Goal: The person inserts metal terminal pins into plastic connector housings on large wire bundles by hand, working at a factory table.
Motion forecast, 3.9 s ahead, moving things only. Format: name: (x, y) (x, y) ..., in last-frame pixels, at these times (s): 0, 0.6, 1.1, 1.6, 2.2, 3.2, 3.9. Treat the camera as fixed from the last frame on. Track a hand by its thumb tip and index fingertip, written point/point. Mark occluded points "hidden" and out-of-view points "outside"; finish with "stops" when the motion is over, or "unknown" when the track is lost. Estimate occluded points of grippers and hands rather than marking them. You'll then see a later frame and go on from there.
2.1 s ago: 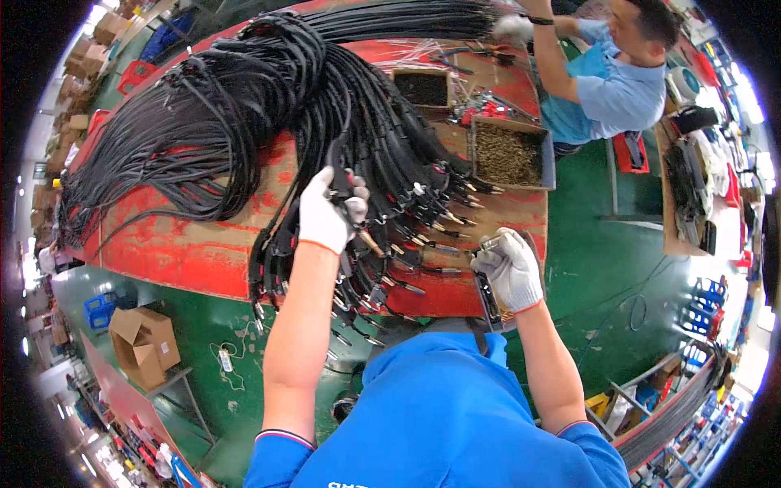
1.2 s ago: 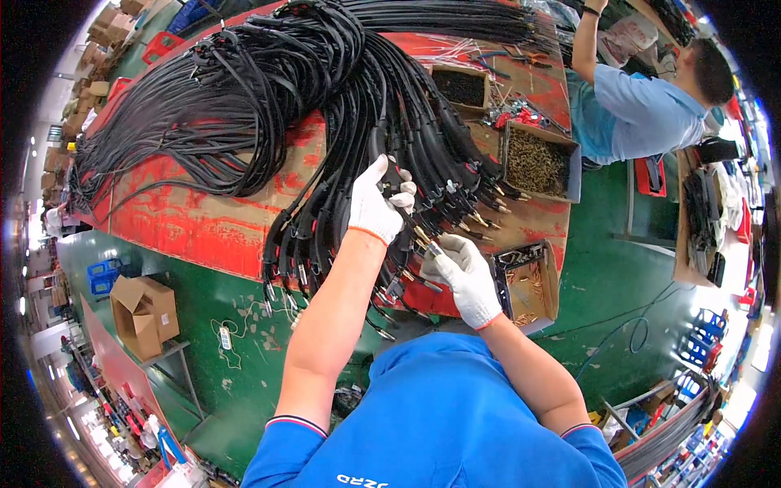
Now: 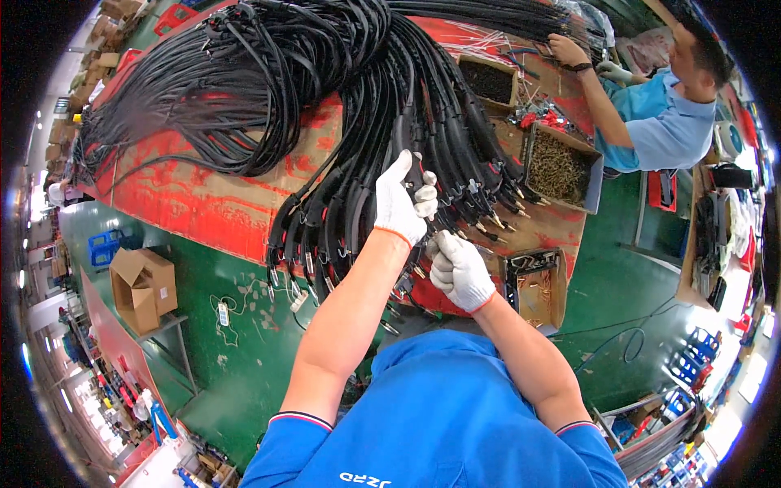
black welding torch with cable: (412, 174) (413, 174) (409, 172) (402, 172) (324, 198) hidden hidden
black welding torch with cable: hidden hidden hidden hidden hidden (412, 165) (403, 180)
left hand: (406, 152)/(418, 159) (405, 153)/(417, 161) (400, 153)/(417, 158) (392, 151)/(411, 158) (339, 191)/(325, 188) (431, 173)/(410, 172) (411, 158)/(415, 162)
right hand: (447, 233)/(438, 252) (436, 240)/(444, 234) (439, 229)/(435, 244) (444, 220)/(439, 238) (498, 279)/(492, 281) (460, 485)/(384, 449) (531, 289)/(532, 285)

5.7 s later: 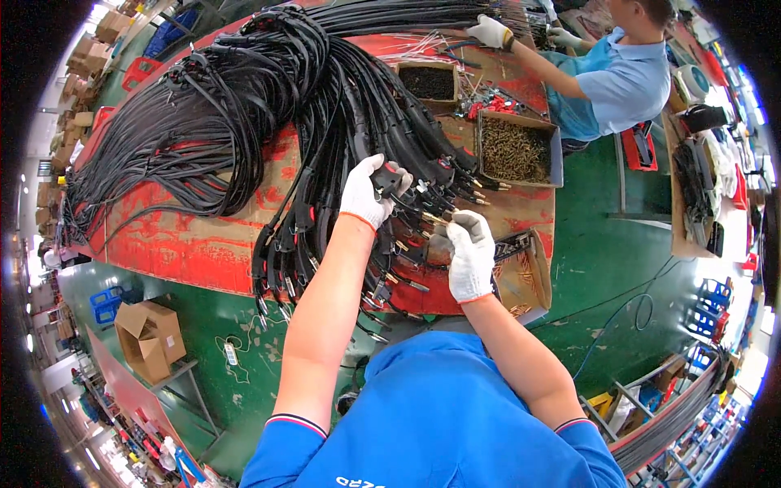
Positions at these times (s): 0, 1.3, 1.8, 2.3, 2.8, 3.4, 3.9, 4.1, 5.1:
black welding torch with cable: (386, 179) (402, 179) (403, 180) (406, 182) (398, 184) stops
left hand: (381, 156)/(387, 161) (397, 154)/(404, 161) (399, 157)/(405, 164) (401, 157)/(408, 164) (392, 160)/(398, 165) stops

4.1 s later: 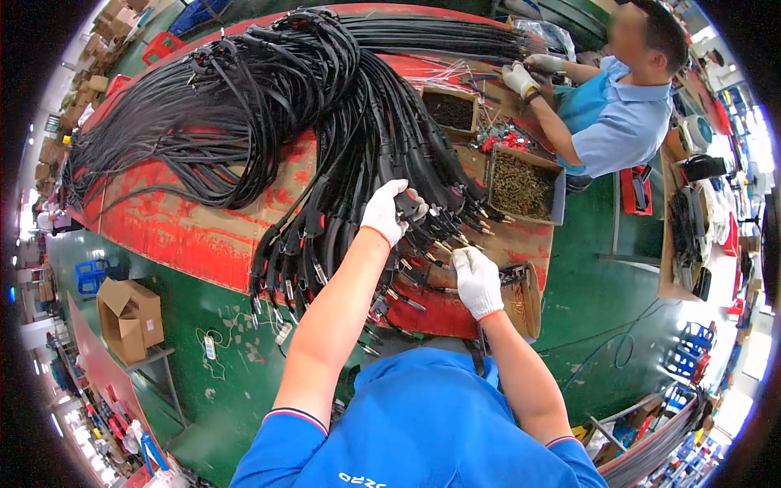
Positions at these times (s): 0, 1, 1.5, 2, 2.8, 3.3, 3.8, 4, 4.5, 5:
black welding torch with cable: (405, 204) (402, 203) (401, 203) (402, 202) (400, 205) (388, 204) (391, 200) (389, 198) (383, 190) (380, 182)
small flat metal wrench: hidden hidden hidden hidden hidden hidden hidden hidden (484, 277) (437, 244)
copper contact tip: (450, 250) (447, 251) (447, 251) (446, 250) (439, 256) (430, 260) (437, 257) (436, 256) (428, 242) (424, 231)
left hand: (405, 181)/(411, 188) (402, 180)/(407, 186) (402, 179)/(408, 187) (402, 180)/(408, 186) (400, 182)/(404, 188) (390, 180)/(393, 187) (391, 178)/(396, 185) (388, 176)/(395, 184) (384, 166)/(392, 175) (380, 159)/(393, 170)
right hand: (459, 255)/(462, 257) (452, 259)/(457, 253) (453, 255)/(459, 250) (450, 258)/(457, 252) (448, 254)/(443, 266) (525, 281)/(525, 281) (504, 321)/(511, 316) (501, 322)/(506, 320) (491, 281)/(485, 268) (457, 255)/(438, 236)

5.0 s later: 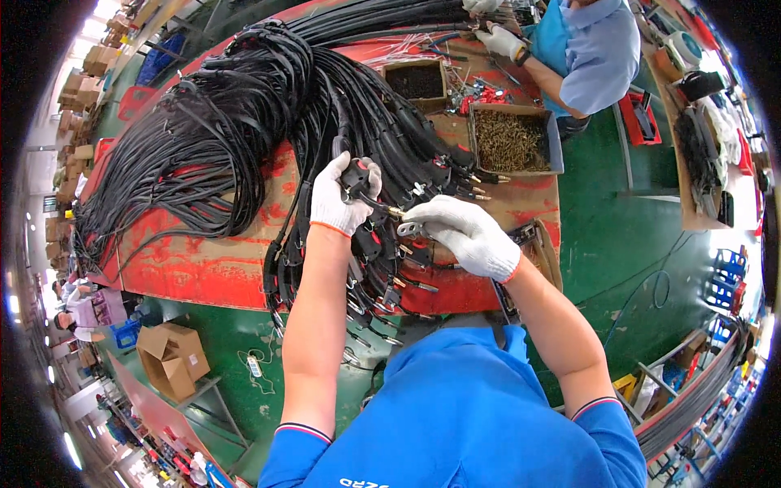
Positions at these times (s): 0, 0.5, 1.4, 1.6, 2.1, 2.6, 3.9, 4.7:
black welding torch with cable: (354, 177) (351, 175) (354, 176) (355, 177) (366, 181) (364, 185) (370, 195) (372, 193)
small flat metal wrench: (415, 228) (409, 222) (412, 225) (416, 220) (435, 216) (444, 225) hidden hidden
copper contact tip: (405, 216) (401, 213) (406, 215) (409, 217) (429, 223) (429, 226) (418, 246) (421, 246)
left hand: (348, 154)/(363, 161) (346, 150)/(362, 159) (349, 150)/(363, 159) (351, 150)/(364, 159) (361, 154)/(370, 164) (360, 159)/(371, 165) (362, 169)/(370, 178) (365, 167)/(371, 176)
right hand: (440, 235)/(413, 221) (432, 224)/(409, 215) (420, 222)/(413, 215) (420, 230)/(414, 221) (427, 228)/(417, 236) (441, 237)/(431, 245) (525, 279)/(531, 285) (524, 281)/(535, 283)

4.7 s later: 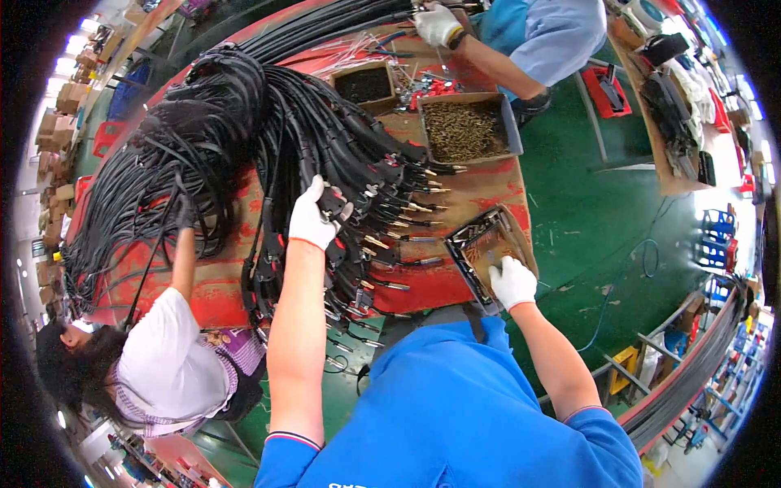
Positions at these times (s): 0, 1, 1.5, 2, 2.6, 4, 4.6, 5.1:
metal torch nozzle: hidden hidden hidden hidden (429, 232) (384, 235) stops
copper contact tip: (384, 246) (383, 246) (384, 247) (388, 245) (400, 227) hidden hidden hidden
left hand: (321, 177)/(327, 185) (319, 178)/(326, 186) (317, 179)/(325, 186) (316, 177)/(329, 184) (313, 170)/(326, 175) (336, 179)/(344, 180) (336, 179)/(334, 179) (336, 179)/(342, 180)
right hand: (497, 269)/(509, 269) (514, 216)/(516, 213) (510, 226)/(512, 220) (512, 218)/(519, 215) (448, 231)/(449, 224) (388, 238)/(389, 234) (385, 226)/(385, 246) (377, 241)/(388, 236)

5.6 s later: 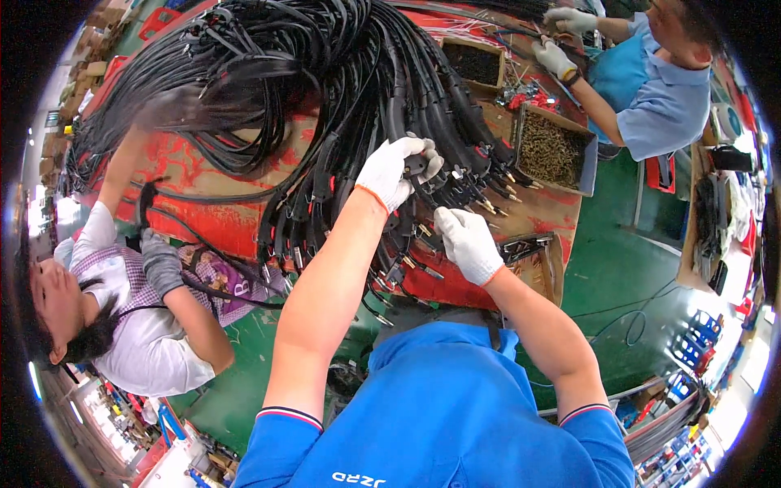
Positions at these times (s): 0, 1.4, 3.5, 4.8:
metal torch nozzle: (441, 216) (459, 208) hidden (454, 221)
left hand: (422, 143)/(418, 141) (433, 132)/(435, 134) (430, 154)/(440, 154) (420, 152)/(437, 153)
right hand: (444, 212)/(441, 231) (465, 177)/(450, 189) (455, 203)/(456, 205) (494, 178)/(462, 179)

